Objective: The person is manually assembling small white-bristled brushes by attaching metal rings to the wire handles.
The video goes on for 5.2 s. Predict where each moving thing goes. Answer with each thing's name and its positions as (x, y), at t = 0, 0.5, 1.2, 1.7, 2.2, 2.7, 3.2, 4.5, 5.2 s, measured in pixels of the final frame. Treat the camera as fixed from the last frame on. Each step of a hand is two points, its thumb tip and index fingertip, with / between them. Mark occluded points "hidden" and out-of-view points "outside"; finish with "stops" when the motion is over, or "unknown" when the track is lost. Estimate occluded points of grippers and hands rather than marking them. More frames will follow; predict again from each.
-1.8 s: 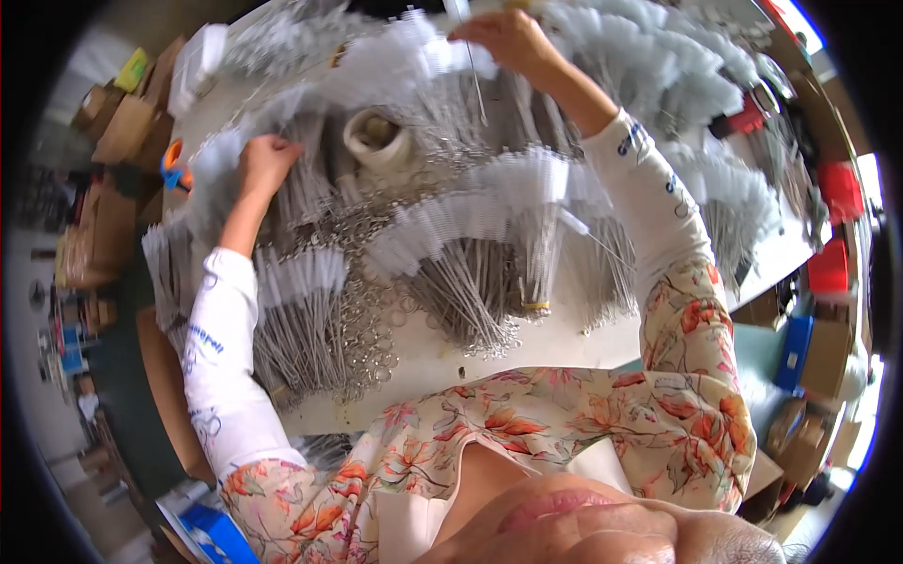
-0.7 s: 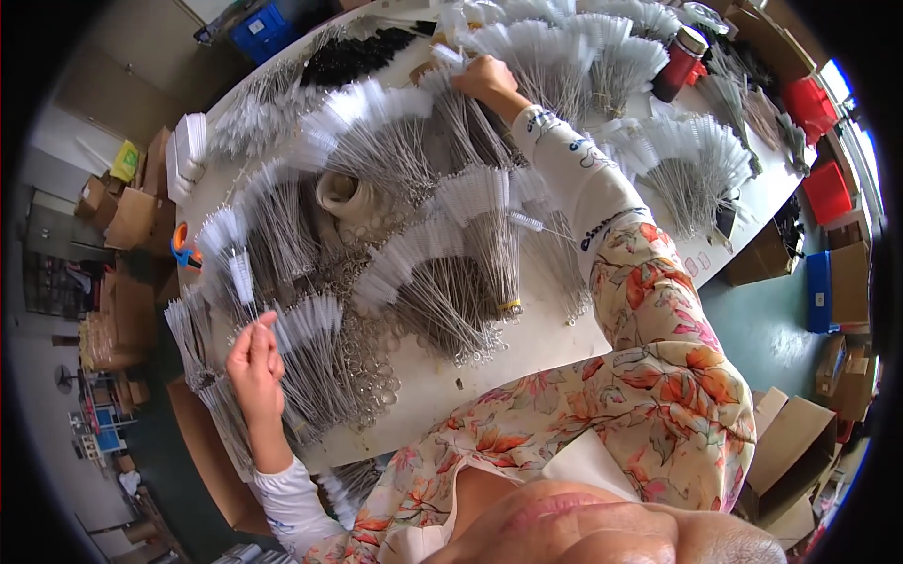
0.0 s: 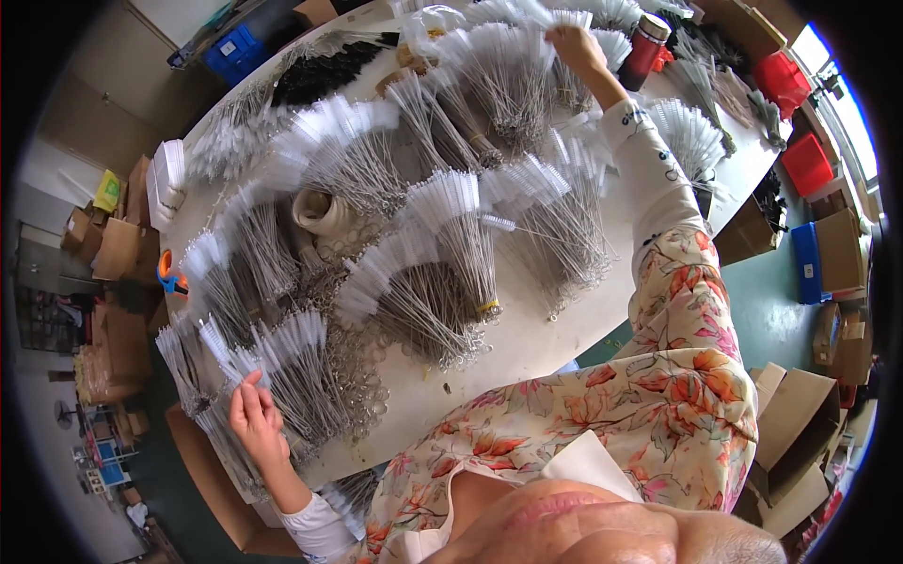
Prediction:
metal split ring: hidden hidden hidden hidden hidden (361, 385) (383, 422) (363, 433) (365, 421)
bunch of white-bristled wire brushes: (226, 355) (247, 342) (379, 446) (482, 374) (594, 301) (455, 374) (433, 424) (403, 424) (399, 428)
left hand: (245, 385)/(260, 376) (274, 383)/(291, 376) (386, 370)/(375, 373) (481, 456)/(425, 377) (388, 367)/(377, 356) (344, 391)/(352, 384) (371, 419)/(368, 412) (367, 435)/(351, 425) (364, 425)/(348, 412)
right hand: (542, 31)/(553, 38) (545, 37)/(551, 39) (405, 323)/(386, 326) (445, 405)/(440, 404) (534, 336)/(531, 331) (424, 382)/(418, 378) (402, 447)/(395, 443) (383, 433)/(387, 429) (372, 425)/(367, 416)

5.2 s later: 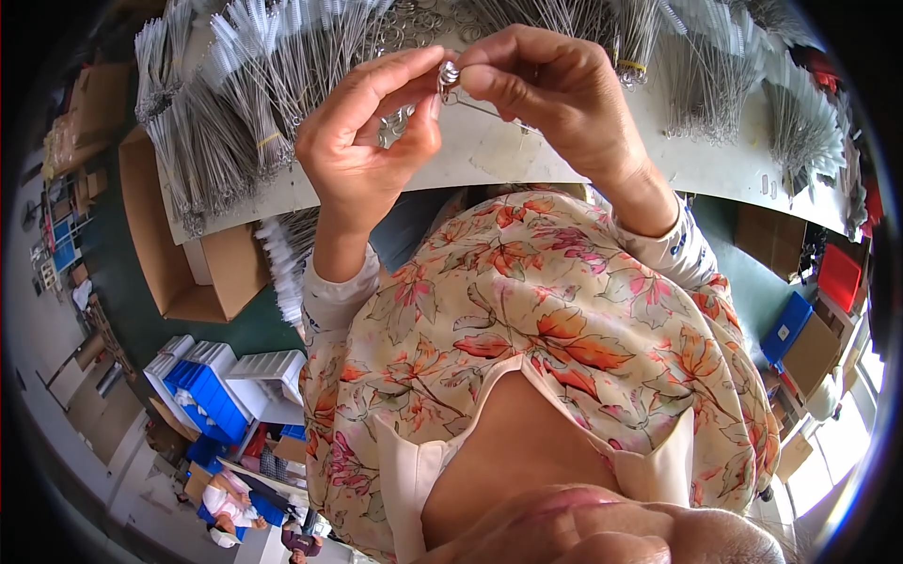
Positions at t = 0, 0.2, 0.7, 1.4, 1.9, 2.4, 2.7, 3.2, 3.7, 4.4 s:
metal split ring: (443, 83) (440, 86) (442, 94) (447, 95) (441, 93) (435, 87) (462, 96) (454, 97) (453, 98) hidden
bunch of white-bristled wire brushes: (511, 110) (510, 117) (506, 118) (533, 120) (513, 118) (535, 124) (550, 127) (553, 131) (552, 134) (539, 153)
left hand: (432, 95)/(429, 53) (430, 92)/(429, 48) (428, 106)/(425, 59) (430, 102)/(434, 62) (423, 96)/(436, 67) (422, 85)/(433, 65) (446, 104)/(448, 71) (447, 106)/(453, 72) (449, 104)/(454, 71) (324, 44)/(315, 49)
right hand: (472, 82)/(458, 73) (460, 92)/(454, 78) (472, 116)/(464, 111) (476, 97)/(463, 83) (470, 112)/(461, 110) (475, 108)/(473, 90) (482, 97)/(477, 82) (493, 121)/(485, 108) (497, 121)/(472, 103) outside

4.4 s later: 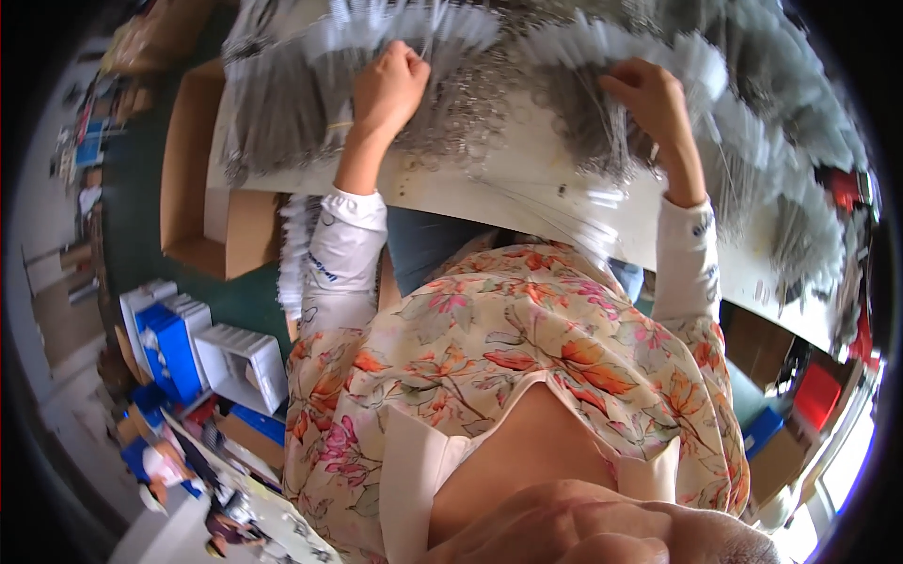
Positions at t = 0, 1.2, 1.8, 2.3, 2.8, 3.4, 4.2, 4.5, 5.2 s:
metal split ring: hidden (476, 181) (476, 181) hidden hidden (473, 182) (522, 157) (546, 154) (545, 129)
bunch of white-bristled wire brushes: (553, 211) (553, 211) (553, 211) (553, 211) (553, 211) (554, 212) (565, 193) (546, 181) (532, 180)
bunch of white-bristled wire brushes: hidden (232, 31) outside (573, 209) (606, 188) (678, 270) (578, 211) (595, 176) (580, 178)
left hand: (420, 60)/(410, 62) (239, 64)/(241, 53) (568, 80)/(578, 63) (609, 157)/(630, 141) (555, 188)/(574, 138) (469, 181)/(453, 179) (510, 168)/(529, 144) (521, 154)/(525, 115) (514, 126)/(539, 94)
right hand: (610, 76)/(614, 70) (819, 208)/(817, 204) (786, 139)/(775, 110) (652, 86)/(626, 81) (571, 166)/(561, 172) (637, 237)/(636, 230) (545, 195)/(532, 187) (580, 151)/(551, 148) (554, 157)/(544, 155)

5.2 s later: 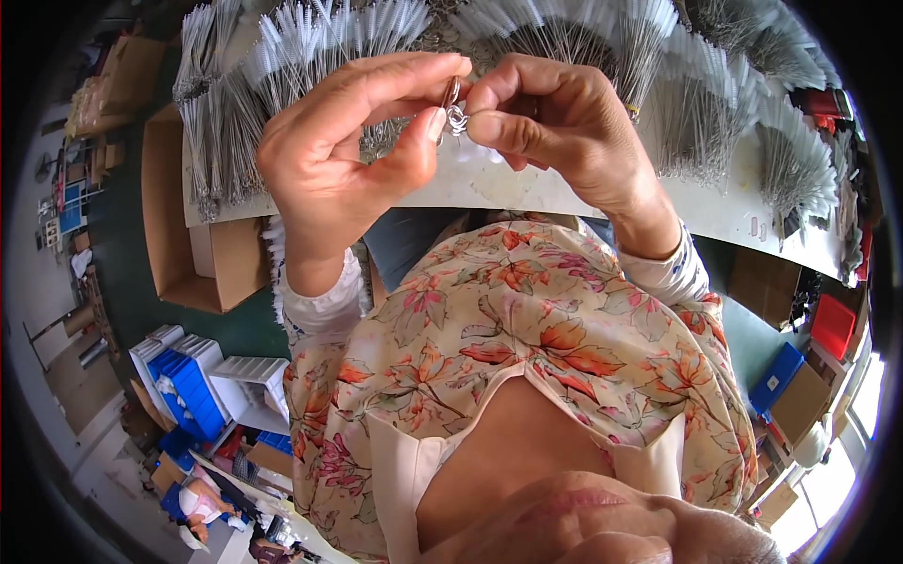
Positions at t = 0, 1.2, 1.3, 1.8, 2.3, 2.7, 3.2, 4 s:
metal split ring: (451, 99) (445, 100) (444, 101) (434, 95) (445, 90) (398, 134) (243, 208) hidden
bunch of white-bristled wire brushes: (477, 155) (472, 165) (468, 164) (455, 180) (450, 113) (453, 163) (314, 192) (357, 225)
bunch of white-bristled wire brushes: (515, 141) (508, 153) (514, 157) (527, 156) (518, 129) (468, 153) (296, 221) (343, 230)
left hand: (433, 105)/(445, 65) (429, 114)/(430, 66) (429, 113)/(433, 67) (425, 101)/(427, 59) (411, 75)/(433, 77) (376, 127)/(398, 113) (222, 179)/(244, 159) (364, 266)/(359, 257)
right hand: (479, 126)/(473, 126) (464, 99)/(455, 97) (466, 102)/(455, 102) (465, 116)/(460, 127) (477, 103)/(468, 104) (431, 132)/(425, 125) (307, 195)/(303, 164) (398, 217)/(399, 221)

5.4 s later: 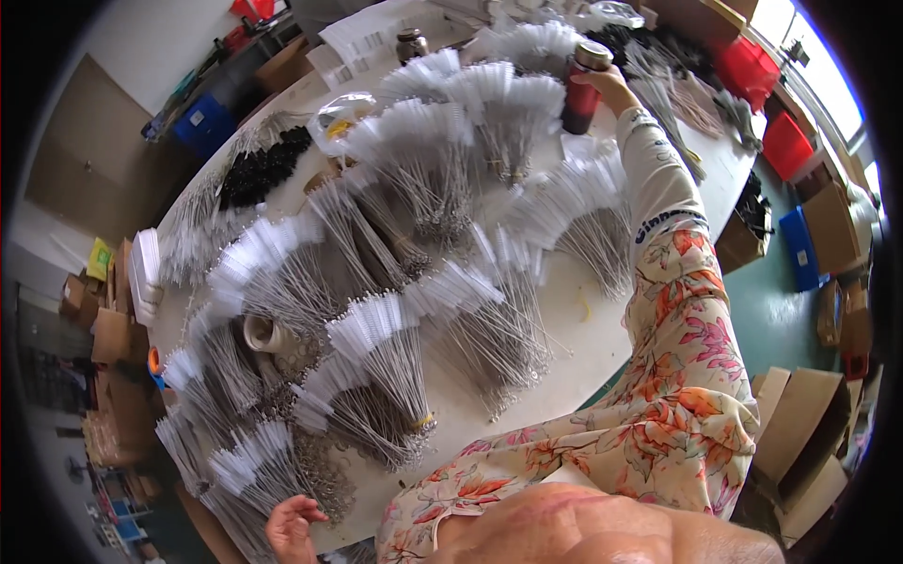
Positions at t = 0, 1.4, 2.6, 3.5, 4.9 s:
red thermos bottle: (581, 93) (505, 378) outside outside outside
steel thermos lid: (593, 55) (504, 408) (673, 225) (686, 282) (687, 290)
left hand: (295, 517)/(298, 497) (536, 453)/(471, 399) outside unknown
right hand: (571, 76)/(579, 66) (472, 502)/(477, 428) (728, 290)/(614, 218) (711, 315)/(671, 266) (712, 315)/(671, 275)

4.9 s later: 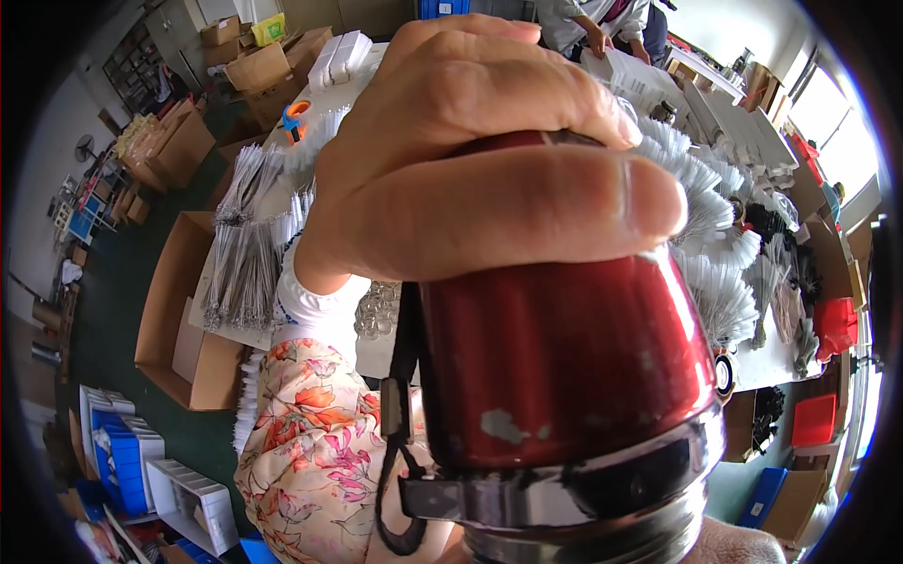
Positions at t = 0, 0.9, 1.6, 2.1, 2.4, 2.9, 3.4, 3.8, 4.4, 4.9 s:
red thermos bottle: (564, 345) (583, 343) (625, 355) (654, 354) (699, 300) (743, 338) (791, 259) (764, 231) (731, 244) (727, 238)
steel thermos lid: (722, 374) (726, 367) (691, 349) (735, 345) (764, 302) (794, 329) (830, 264) (788, 250) (750, 239) hidden
left hand: (570, 258)/(647, 211) (539, 401)/(597, 325) (626, 389)/(640, 326) (648, 397)/(665, 330) (695, 319)/(720, 264) (723, 365)/(751, 346) (792, 282)/(799, 232) (771, 252)/(778, 225) (719, 261)/(726, 225) (727, 259)/(727, 226)
right hand: (739, 379)/(728, 342) (750, 399)/(755, 315) (667, 344)/(697, 308) (708, 382)/(727, 320) (737, 285)/(779, 280) (785, 387)/(812, 319) (797, 371)/(796, 341) (665, 368)/(666, 383) stops

